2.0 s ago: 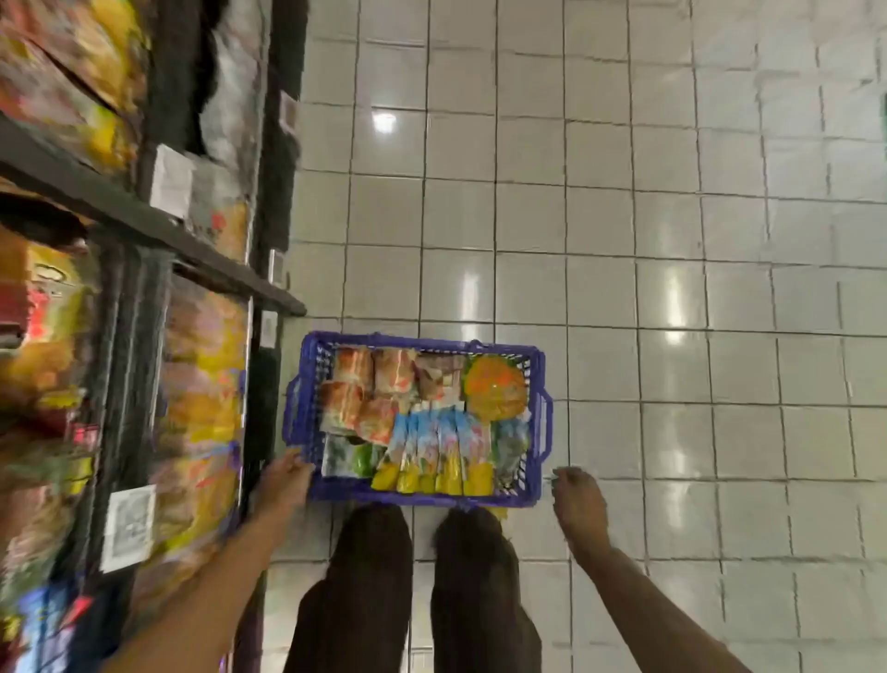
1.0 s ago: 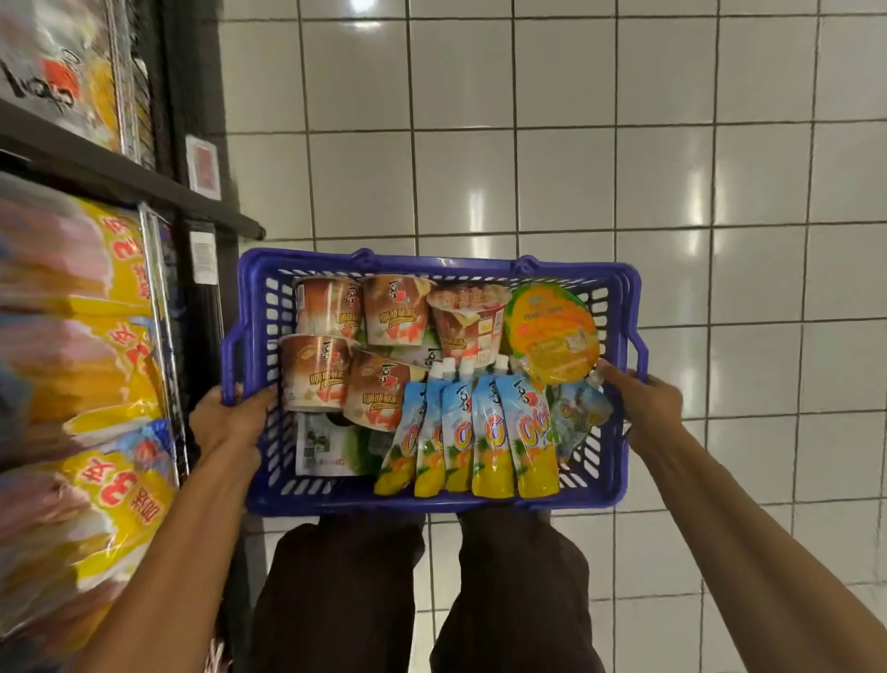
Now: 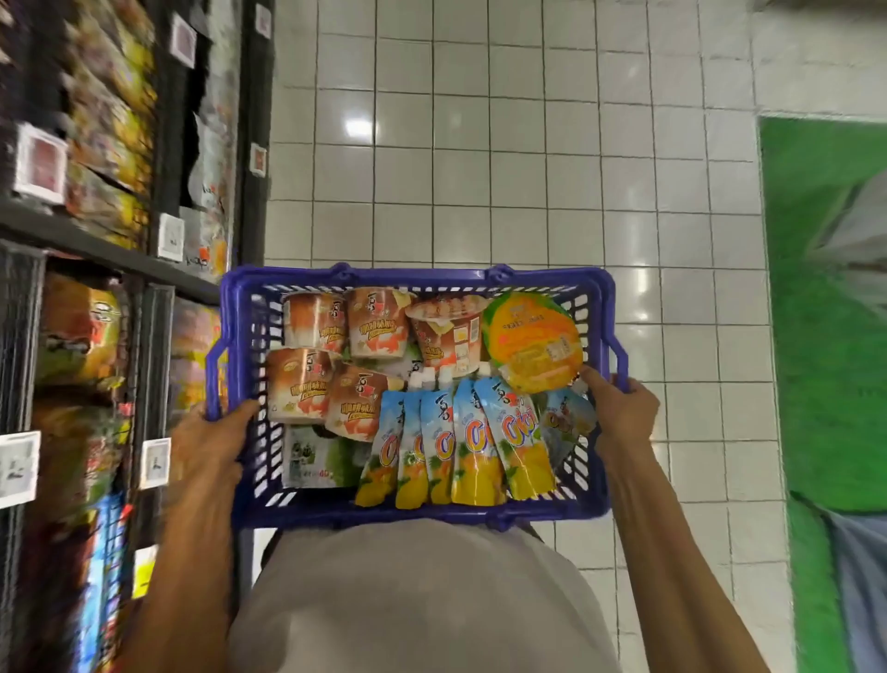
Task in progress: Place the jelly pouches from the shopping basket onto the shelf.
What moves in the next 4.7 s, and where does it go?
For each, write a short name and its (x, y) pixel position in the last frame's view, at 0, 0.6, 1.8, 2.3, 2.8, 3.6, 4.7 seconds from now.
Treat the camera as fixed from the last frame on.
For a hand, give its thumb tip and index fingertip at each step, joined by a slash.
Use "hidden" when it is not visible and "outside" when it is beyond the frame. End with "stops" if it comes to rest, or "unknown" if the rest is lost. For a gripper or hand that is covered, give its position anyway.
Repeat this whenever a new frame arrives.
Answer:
purple shopping basket: (419, 397) (436, 161) (353, 95) (344, 183) (336, 193) stops
blue and yellow jelly pouch: (475, 441) (490, 198) (388, 62) (370, 159) (360, 173) (353, 166) outside
blue and yellow jelly pouch: (517, 437) (530, 187) (387, 34) (367, 137) (358, 154) (356, 154) outside
blue and yellow jelly pouch: (412, 450) (429, 201) (381, 90) (369, 185) (359, 198) (353, 194) (353, 194)
blue and yellow jelly pouch: (439, 445) (457, 205) (387, 85) (371, 176) (360, 188) (352, 182) (352, 182)
blue and yellow jelly pouch: (383, 448) (404, 204) (377, 107) (367, 198) (360, 211) stops
blue and yellow jelly pouch: (565, 420) (576, 172) (387, 14) (368, 116) (356, 133) stops
left hand: (258, 400)/(243, 397) (287, 186)/(271, 182) unknown
right hand: (577, 365)/(587, 382) (589, 122)/(598, 134) outside (339, 98)/(343, 93) (336, 121)/(341, 119) (353, 148)/(360, 148) outside

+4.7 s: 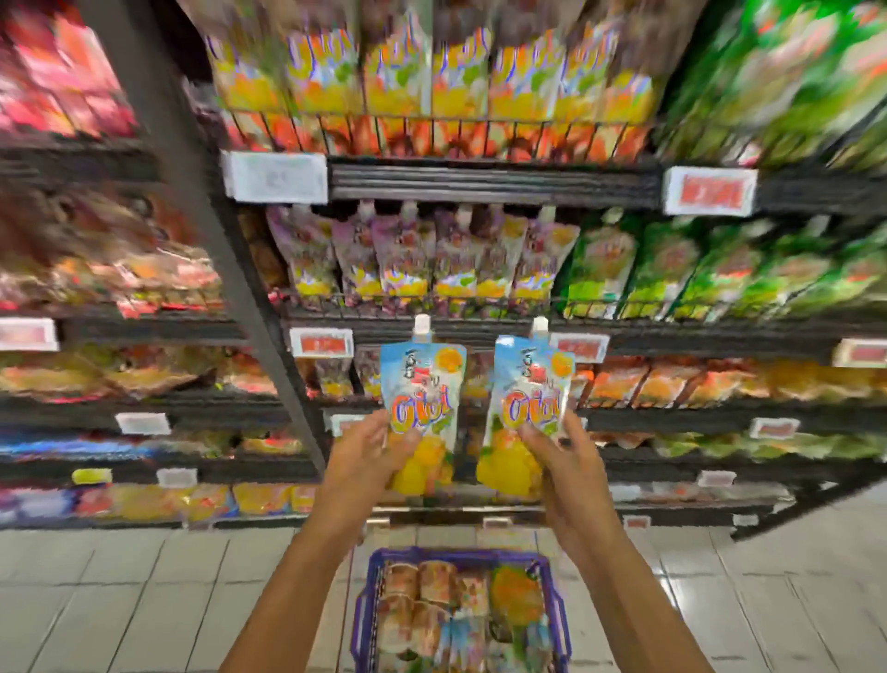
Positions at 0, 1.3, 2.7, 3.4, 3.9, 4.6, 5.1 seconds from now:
blue and yellow jelly pouch: (421, 413) outside outside outside stops
blue and yellow jelly pouch: (525, 413) hidden outside hidden hidden hidden hidden
left hand: (427, 428)/(419, 413) outside outside (339, 90)/(347, 114) (402, 582)/(406, 585) (449, 657)/(453, 668) (456, 645)/(457, 659)
right hand: (515, 431)/(521, 404) outside outside (473, 31)/(452, 8) (488, 566)/(485, 556) (471, 645)/(477, 648) (464, 658)/(475, 653)

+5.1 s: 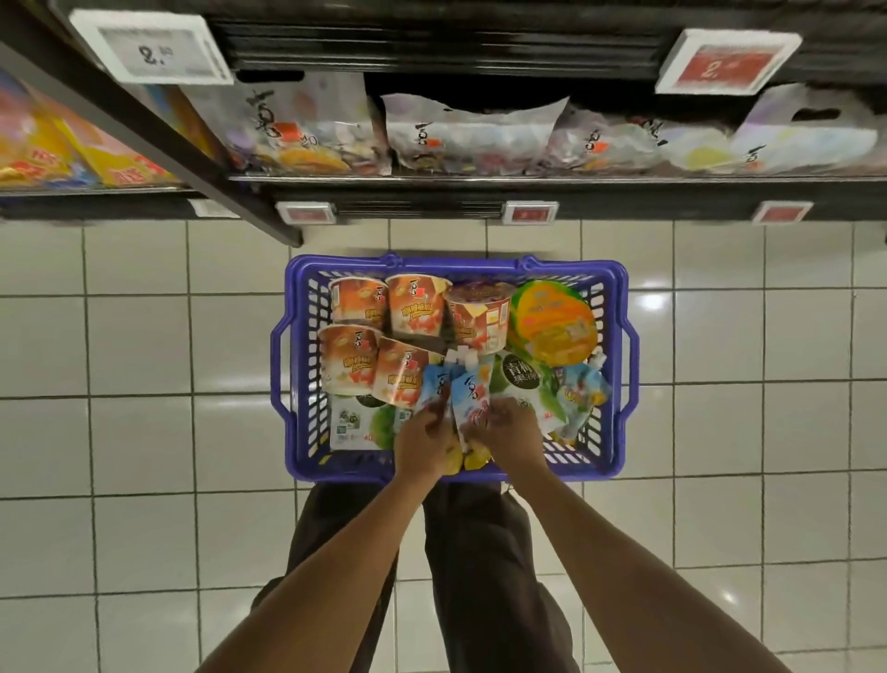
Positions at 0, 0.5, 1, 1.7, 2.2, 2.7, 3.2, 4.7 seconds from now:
blue and yellow jelly pouch: (446, 409) (413, 406) hidden hidden hidden hidden hidden hidden
left hand: (448, 413)/(450, 429) (382, 395)/(407, 400) unknown
right hand: (460, 430)/(480, 421) (453, 403)/(468, 395) unknown

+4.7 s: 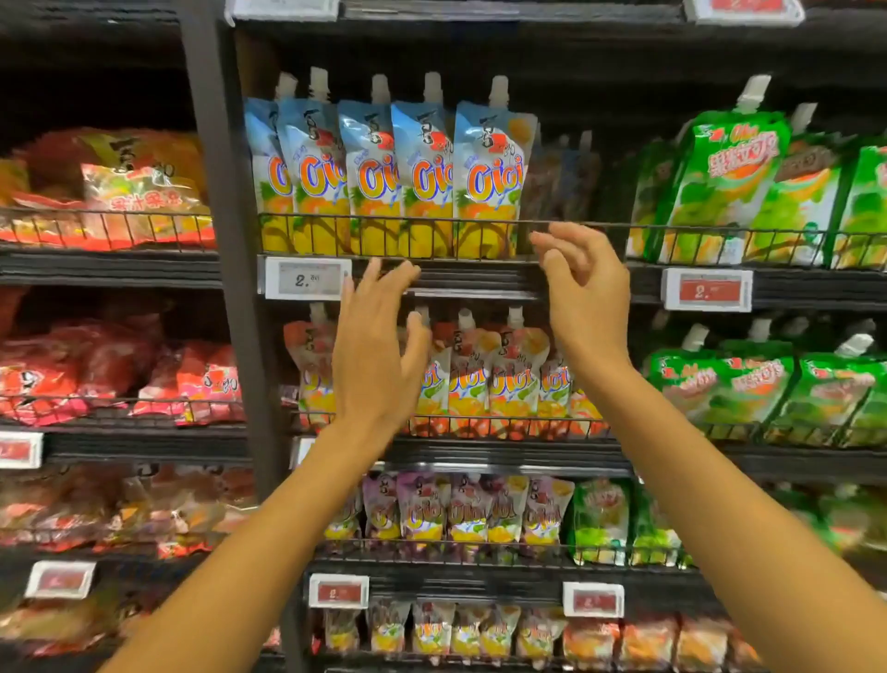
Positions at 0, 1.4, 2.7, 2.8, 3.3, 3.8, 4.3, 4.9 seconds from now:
blue and yellow jelly pouch: hidden outside outside outside (430, 568) (467, 343) (560, 98) (557, 152)
blue and yellow jelly pouch: hidden outside outside outside (545, 599) (630, 361) (684, 218) (703, 200)
left hand: (408, 311)/(412, 269) outside outside outside (429, 590)/(425, 554) (480, 366)/(450, 328) (560, 114)/(533, 97) (570, 163)/(530, 150)
right hand: (555, 252)/(547, 228) outside outside outside (568, 566)/(530, 546) (644, 395)/(583, 354) (673, 228)/(670, 205) (689, 223)/(691, 191)

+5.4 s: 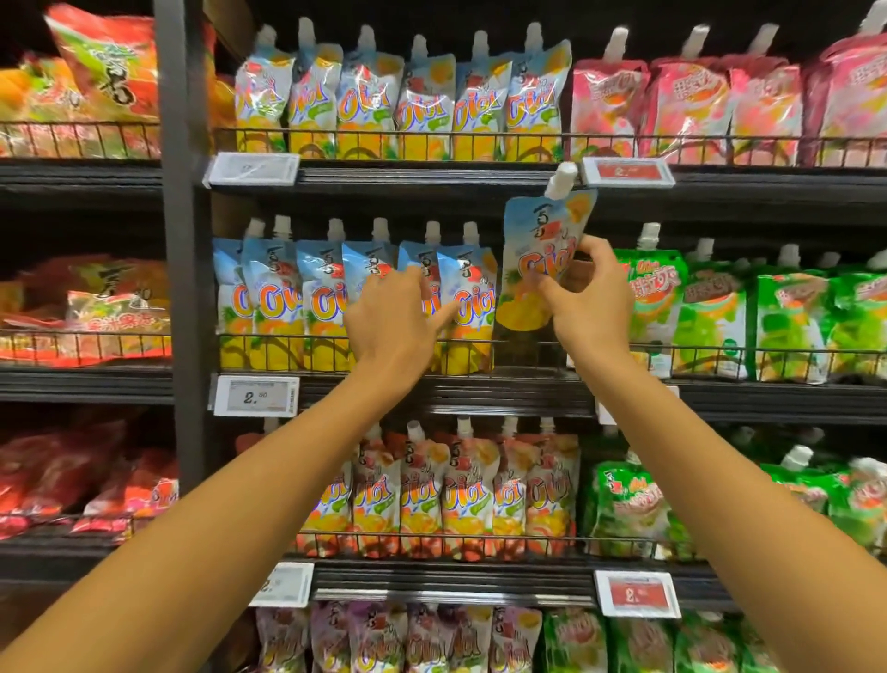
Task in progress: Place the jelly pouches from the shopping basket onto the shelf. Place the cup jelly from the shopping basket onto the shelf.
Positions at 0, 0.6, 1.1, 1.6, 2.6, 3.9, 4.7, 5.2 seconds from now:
blue and yellow jelly pouch: (542, 257) (523, 307) (518, 307) (518, 309) hidden hidden hidden hidden
left hand: (461, 295)/(423, 293) (420, 342)/(419, 342) (422, 349)/(419, 346) (422, 356)/(418, 334) outside outside outside outside
right hand: (527, 265)/(557, 240) (519, 303)/(532, 312) (523, 320)/(540, 302) (550, 365)/(554, 314) outside outside unknown

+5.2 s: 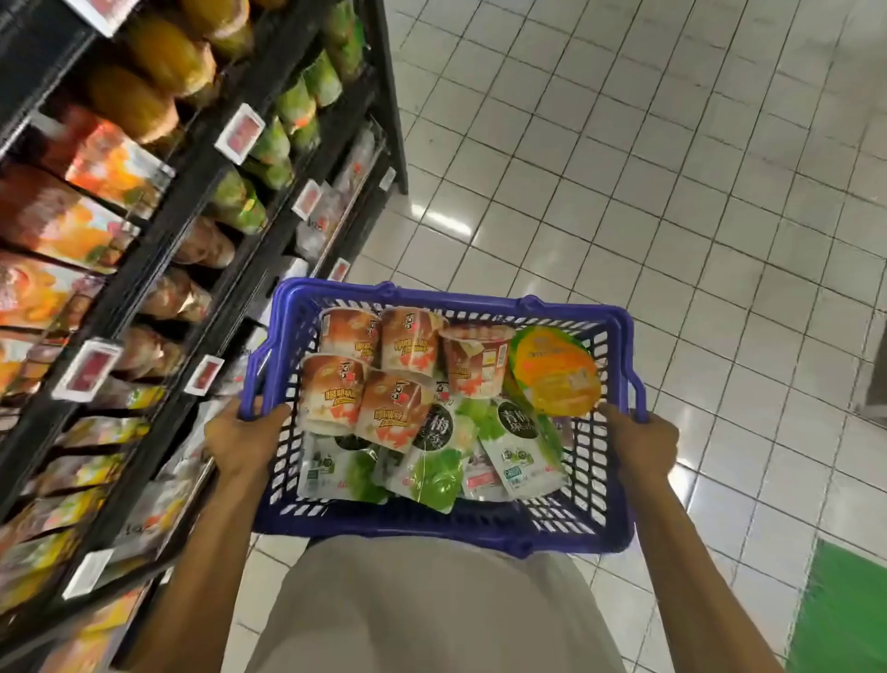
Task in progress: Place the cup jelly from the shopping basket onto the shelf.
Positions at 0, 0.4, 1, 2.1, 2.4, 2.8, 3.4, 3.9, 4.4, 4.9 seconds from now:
purple shopping basket: (446, 413) (509, 287) (584, 78) outside outside outside outside (431, 26) (430, 35) (429, 22)
left hand: (290, 407)/(277, 404) (368, 251)/(356, 246) (460, 45)/(454, 34) outside outside outside (460, 47)/(463, 51) (450, 84)/(453, 83) (455, 88)/(455, 87) (441, 38)/(430, 51)
right hand: (600, 402)/(610, 420) (661, 302)/(673, 321) (732, 103)/(734, 125) outside outside outside outside outside outside outside

